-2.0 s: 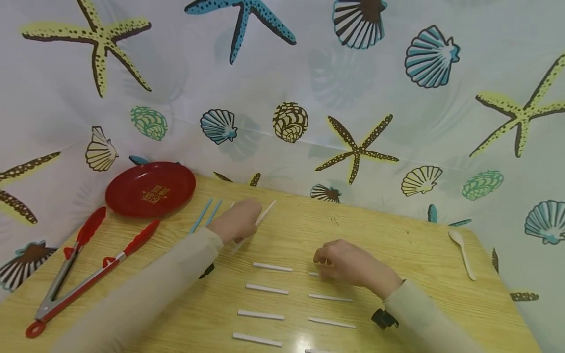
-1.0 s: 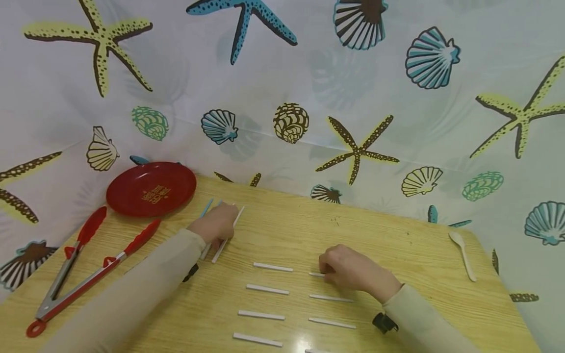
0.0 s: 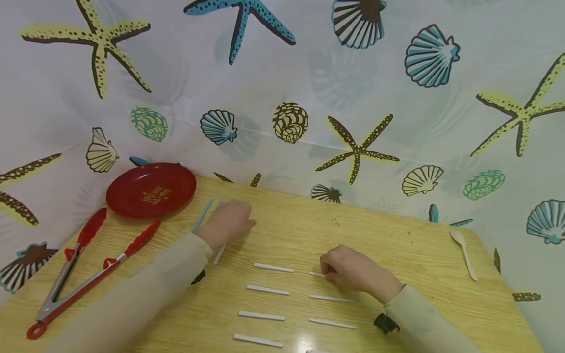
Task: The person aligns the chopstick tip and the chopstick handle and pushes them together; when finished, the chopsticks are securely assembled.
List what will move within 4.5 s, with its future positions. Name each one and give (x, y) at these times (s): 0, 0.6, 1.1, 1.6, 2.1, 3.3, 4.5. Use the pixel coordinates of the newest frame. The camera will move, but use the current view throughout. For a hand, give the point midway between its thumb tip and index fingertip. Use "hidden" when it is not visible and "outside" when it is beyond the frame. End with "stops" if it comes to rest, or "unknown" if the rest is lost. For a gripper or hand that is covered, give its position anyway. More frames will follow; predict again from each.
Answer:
white chopstick handle: (274, 268) (282, 269) (281, 268) (282, 270) (284, 253) (293, 235) (301, 239)
white chopstick tip: (320, 275) (320, 275) (320, 275) (320, 274) (322, 259) (316, 238) (314, 240)
left hand: (238, 220) (267, 260) (266, 261) (265, 261) (269, 247) (281, 232) (281, 235)
right hand: (307, 266) (306, 266) (306, 266) (306, 265) (309, 253) (305, 236) (309, 236)

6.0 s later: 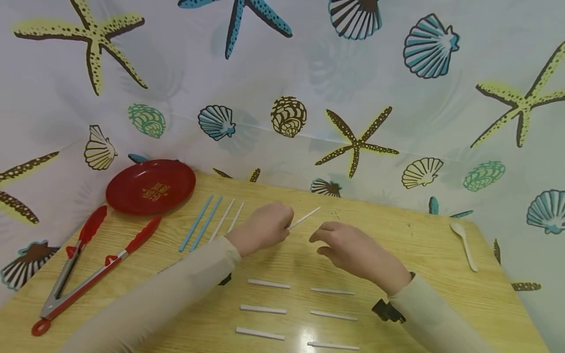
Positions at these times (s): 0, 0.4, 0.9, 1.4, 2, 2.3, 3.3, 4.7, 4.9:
white chopstick handle: (287, 230) (261, 245) (241, 246) (234, 248) stops
white chopstick tip: (308, 215) (286, 214) (256, 217) (248, 218) (246, 216) stops
white chopstick handle: (269, 284) (269, 284) (269, 284) (269, 284) (269, 284) (269, 284) (281, 290) (299, 229) (300, 227)
white chopstick tip: (332, 291) (332, 291) (332, 291) (332, 291) (332, 291) (332, 291) (316, 293) (314, 236) (313, 234)
left hand: (271, 226) (256, 227) (238, 229) (232, 227) (231, 223) (237, 223) (262, 278) (282, 226) (283, 225)
right hand: (298, 241) (305, 271) (313, 278) (310, 278) (311, 279) (311, 278) (312, 278) (307, 231) (308, 229)

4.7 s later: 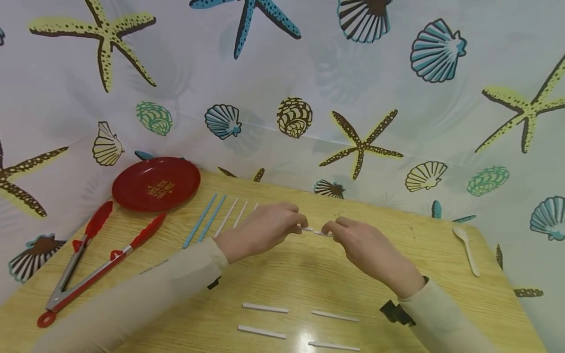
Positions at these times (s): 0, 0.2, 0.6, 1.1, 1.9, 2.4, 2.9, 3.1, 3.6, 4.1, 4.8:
white chopstick handle: (303, 228) (303, 227) (305, 229) (307, 227) (308, 231) (311, 233) (287, 222) (264, 243) (258, 245) (255, 252) (252, 252)
white chopstick tip: (323, 233) (323, 231) (320, 231) (322, 229) (318, 232) (318, 234) (304, 208) (287, 205) (275, 210) (269, 209) (267, 209)
left hand: (286, 225) (287, 224) (288, 225) (288, 224) (284, 227) (289, 228) (270, 223) (257, 223) (251, 225) (251, 224) (248, 222)
right hand: (311, 231) (312, 229) (312, 229) (311, 228) (308, 230) (305, 231) (301, 247) (302, 267) (313, 295) (315, 297) (312, 301)

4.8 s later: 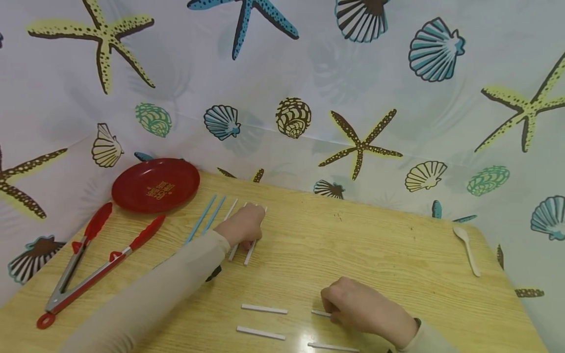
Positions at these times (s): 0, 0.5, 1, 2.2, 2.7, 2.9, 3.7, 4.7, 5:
white chopstick handle: (265, 309) (265, 309) (277, 310) (282, 279) (295, 241) (298, 233) (307, 224) (311, 226) (311, 228)
white chopstick tip: (322, 314) (322, 314) (322, 314) (330, 297) (334, 258) (334, 244) (327, 228) (323, 228) (321, 230)
left hand: (247, 222) (261, 243) (260, 295) (266, 269) (278, 239) (282, 230) (290, 221) (288, 222) (285, 223)
right hand: (311, 302) (311, 302) (312, 301) (316, 287) (316, 250) (316, 239) (311, 226) stops

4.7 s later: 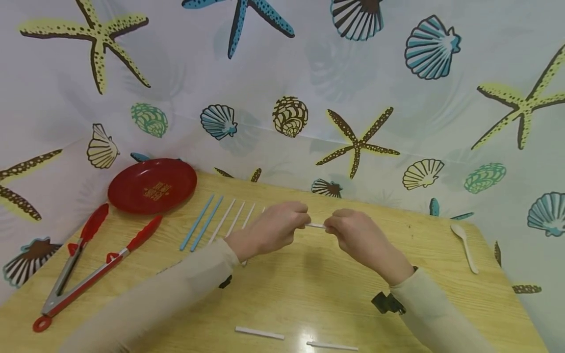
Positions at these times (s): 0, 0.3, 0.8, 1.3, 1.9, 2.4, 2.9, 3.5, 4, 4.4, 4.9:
white chopstick handle: (309, 225) (309, 227) (316, 231) (308, 223) (270, 252) (264, 257) stops
white chopstick tip: (321, 227) (319, 229) (321, 231) (324, 210) (287, 215) (280, 213) (278, 210) (277, 214) (275, 220) stops
white chopstick handle: (260, 333) (260, 333) (260, 333) (260, 333) (260, 333) (260, 333) (260, 333) (260, 333) (260, 333) (272, 332) (281, 313)
white chopstick tip: (332, 346) (332, 346) (332, 346) (332, 346) (332, 346) (332, 346) (332, 346) (332, 346) (332, 346) (332, 346) (319, 342)
left hand: (286, 221) (283, 222) (294, 227) (287, 224) (262, 229) (258, 229) (259, 226) (266, 227) (268, 302) (256, 318) (262, 297)
right hand: (308, 224) (307, 226) (308, 229) (301, 229) (300, 287) (309, 325) stops

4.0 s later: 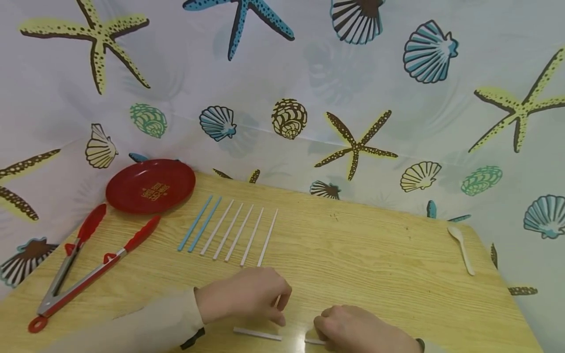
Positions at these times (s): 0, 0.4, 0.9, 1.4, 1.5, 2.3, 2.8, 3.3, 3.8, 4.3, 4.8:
white chopstick handle: (258, 333) (270, 334) (279, 315) (287, 268) (289, 260) (304, 237) (307, 232) (311, 233) (314, 233) (316, 236) (294, 263)
white chopstick tip: (316, 341) (316, 341) (318, 341) (322, 312) (327, 289) (328, 243) (328, 236) (325, 236) (323, 236) (324, 236) (316, 237)
left hand: (267, 303) (254, 320) (261, 299) (271, 260) (271, 253) (283, 234) (288, 229) (287, 229) (287, 227) (290, 232) (289, 245)
right hand: (307, 324) (307, 325) (306, 327) (307, 301) (311, 278) (313, 237) (312, 232) (312, 233) (312, 234) (314, 233) (302, 227)

